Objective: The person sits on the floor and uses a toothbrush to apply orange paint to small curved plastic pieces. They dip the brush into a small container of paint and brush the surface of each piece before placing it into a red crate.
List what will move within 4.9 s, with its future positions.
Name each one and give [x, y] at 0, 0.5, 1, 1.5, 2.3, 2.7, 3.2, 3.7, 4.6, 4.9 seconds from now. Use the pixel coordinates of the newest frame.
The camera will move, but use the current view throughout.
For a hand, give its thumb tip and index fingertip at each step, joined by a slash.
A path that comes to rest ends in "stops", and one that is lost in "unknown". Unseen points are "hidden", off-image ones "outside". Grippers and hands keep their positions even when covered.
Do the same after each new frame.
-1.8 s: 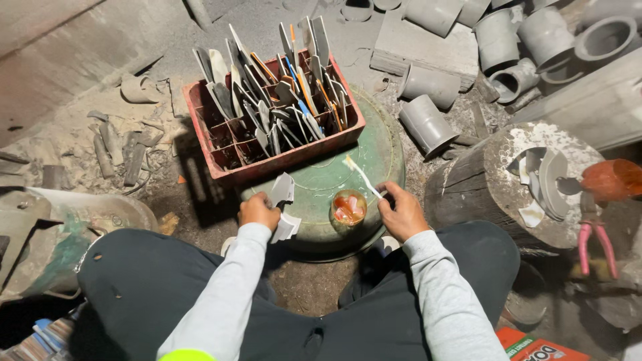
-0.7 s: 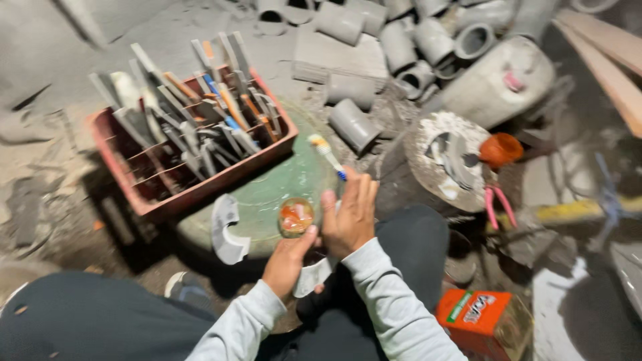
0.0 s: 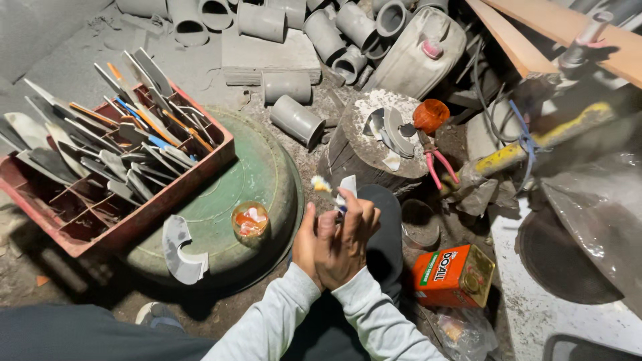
white and blue toothbrush: [336, 199] [352, 169] [351, 184] [330, 183] [278, 222] [268, 223] [279, 223] [280, 254] [259, 231] [269, 214]
whitish curved plastic piece: [347, 191] [328, 269] [323, 270] [298, 276] [186, 222] [188, 226] [186, 225] [189, 225] [218, 235] [221, 234]
left hand: [309, 200]/[341, 212] [316, 222]/[344, 244] [293, 244]/[314, 260] [270, 262]/[284, 272] [143, 233]/[160, 231] [149, 239]/[162, 237] [146, 237]/[160, 235] [150, 232]/[164, 234] [181, 242]/[191, 243] [183, 244]/[192, 244]
right hand: [323, 216]/[343, 188] [346, 190]/[363, 165] [337, 195]/[341, 191] [315, 198]/[311, 197] [295, 226]/[292, 215] [285, 223]/[278, 218] [293, 219]/[293, 218] [290, 247]/[284, 243] [289, 218]/[273, 210] [297, 212]/[280, 203]

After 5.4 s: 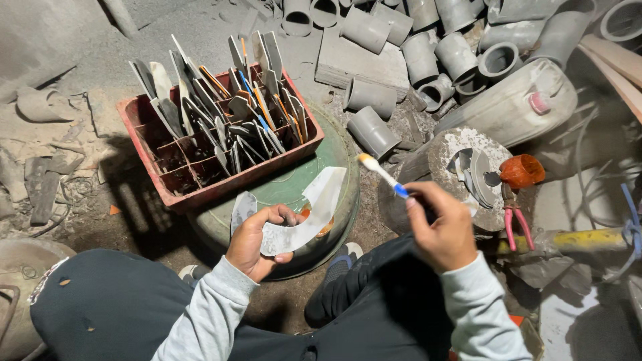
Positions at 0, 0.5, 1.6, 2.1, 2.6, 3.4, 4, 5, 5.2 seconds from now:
white and blue toothbrush: [395, 186] [398, 190] [364, 199] [362, 202] [371, 200] [358, 211] [358, 220] [349, 248] [363, 205]
whitish curved plastic piece: [316, 221] [321, 225] [318, 226] [318, 228] [320, 227] [322, 229] [313, 222] [302, 206] [309, 211]
left hand: [277, 216]/[285, 219] [281, 222]/[289, 225] [284, 221]/[290, 229] [286, 222]/[291, 230] [283, 218]/[291, 225] [289, 219]/[292, 228] [278, 213]/[282, 224] [263, 204]/[269, 213] [268, 206]/[274, 217]
right hand: [410, 203]/[407, 192] [416, 204]/[411, 192] [386, 219]/[378, 203] [380, 222]/[369, 208] [395, 217]/[387, 204] [383, 226]/[370, 211] [381, 236]/[369, 222] [374, 259]/[361, 245] [387, 224]/[378, 208]

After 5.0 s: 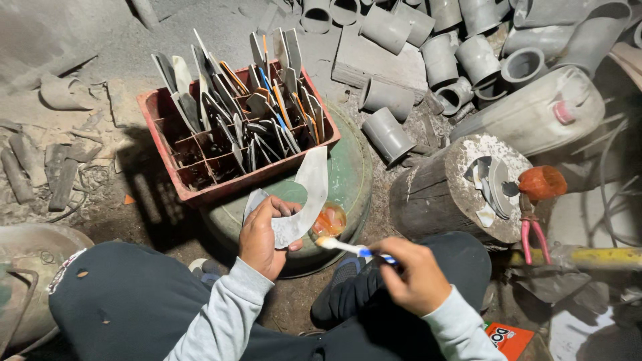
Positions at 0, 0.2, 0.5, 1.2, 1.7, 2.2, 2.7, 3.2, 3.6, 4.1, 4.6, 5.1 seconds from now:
white and blue toothbrush: [359, 251] [375, 207] [362, 258] [363, 222] [398, 210] [333, 216] [360, 229] [359, 211] [354, 210] [353, 214] [358, 213] [377, 205]
whitish curved plastic piece: [313, 206] [320, 212] [312, 206] [300, 182] [320, 257] [291, 224] [284, 206] [320, 219] [321, 223] [313, 217] stops
left hand: [274, 202]/[280, 212] [279, 204]/[285, 216] [271, 203]/[279, 213] [302, 220]/[310, 199] [309, 244]/[339, 266] [290, 224]/[295, 219] [278, 206]/[288, 205] [303, 220]/[327, 221] [309, 224]/[331, 226] [299, 219]/[324, 218] stops
right hand: [384, 262]/[372, 247] [399, 228]/[390, 211] [386, 267]/[377, 257] [335, 242]/[336, 247] [386, 238]/[380, 237] [350, 227]/[342, 214] [377, 234]/[373, 229] [370, 231]/[367, 215] [366, 235]/[362, 217] [363, 232]/[359, 215] [369, 229]/[367, 212] [381, 223]/[380, 207]

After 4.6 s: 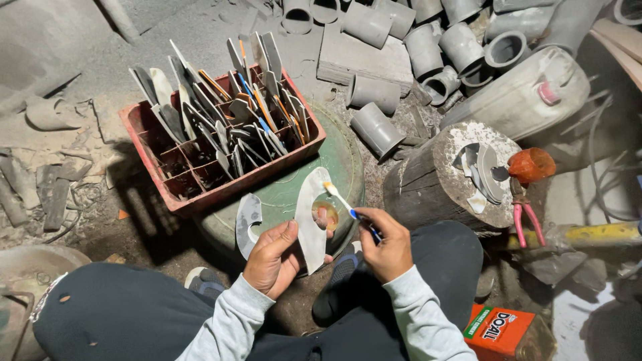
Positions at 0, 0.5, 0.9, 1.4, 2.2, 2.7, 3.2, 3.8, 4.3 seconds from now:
white and blue toothbrush: [349, 209] [368, 200] [357, 205] [365, 203] [353, 209] [356, 194] [390, 174] [387, 182] [394, 186]
whitish curved plastic piece: [306, 218] [305, 215] [307, 218] [305, 214] [305, 215] [306, 217] [298, 216] [297, 221] [296, 231]
left hand: [290, 222]/[318, 220] [289, 220]/[316, 218] [293, 226]/[319, 225] [290, 225]/[317, 219] [292, 225]/[318, 220] [291, 229]/[318, 225] [280, 222]/[312, 220] [277, 223]/[313, 221] [274, 241]/[310, 233]
right hand: [362, 224]/[358, 208] [373, 218]/[370, 202] [371, 218]/[368, 203] [374, 223]/[369, 207] [371, 224]/[364, 208] [368, 212]/[365, 197] [400, 195]/[397, 183] [394, 198]/[392, 187] [406, 208]/[401, 194]

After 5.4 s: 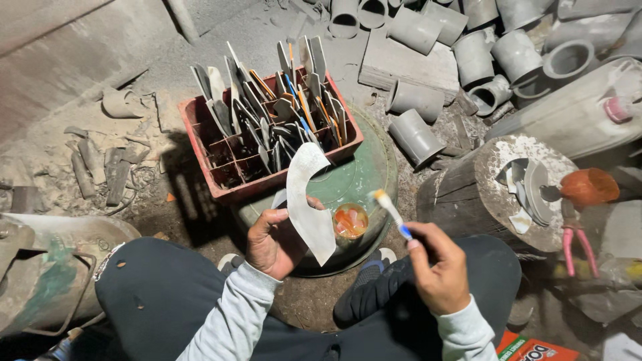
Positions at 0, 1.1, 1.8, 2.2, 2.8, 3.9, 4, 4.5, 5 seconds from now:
white and blue toothbrush: [400, 225] [413, 224] [403, 222] [396, 218] [363, 215] [386, 241] [382, 248] [403, 222] [401, 209]
whitish curved plastic piece: [299, 201] [217, 124] [223, 101] [230, 102] [230, 142] stops
gray curved plastic piece: [280, 199] [280, 199] [280, 199] [280, 199] [285, 203] [301, 207] [309, 208] [343, 216] [349, 226]
left hand: [281, 211]/[315, 201] [201, 154]/[201, 141] [234, 143]/[233, 143] [247, 146]/[242, 149] [292, 225]/[279, 211] [291, 212]/[299, 205] [298, 212]/[307, 203] [317, 222]/[329, 209] [320, 224]/[338, 221]
right hand: [411, 241]/[404, 227] [424, 243]/[418, 233] [415, 237]/[409, 229] [408, 230]/[403, 219] [378, 224]/[370, 210] [397, 249]/[399, 239] [397, 256]/[395, 244] [420, 242]/[412, 228] [420, 225]/[412, 210]

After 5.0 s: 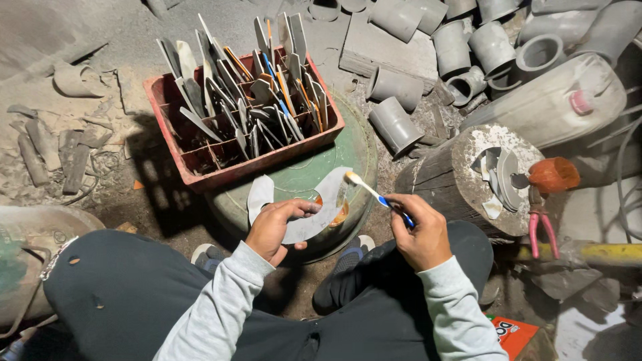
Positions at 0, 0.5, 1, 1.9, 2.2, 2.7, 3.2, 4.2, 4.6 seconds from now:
white and blue toothbrush: [378, 197] [400, 192] [362, 223] [365, 211] [379, 207] [363, 224] [386, 197] [399, 206] [348, 209]
gray curved plastic piece: [325, 212] [333, 217] [338, 225] [334, 224] [334, 223] [324, 215] [334, 222] [331, 246] [303, 207]
left hand: [297, 212]/[316, 208] [302, 221]/[322, 215] [307, 220]/[321, 222] [308, 221]/[324, 223] [307, 220]/[325, 220] [298, 210]/[307, 207] [309, 220]/[312, 216] [320, 229]/[350, 238] [289, 205]/[305, 202]
right hand: [396, 212]/[389, 197] [416, 208]/[409, 191] [393, 233]/[379, 217] [389, 225]/[377, 209] [398, 215]/[392, 200] [384, 244]/[369, 225] [406, 209]/[397, 194] [398, 227]/[391, 229] [368, 224]/[362, 207]

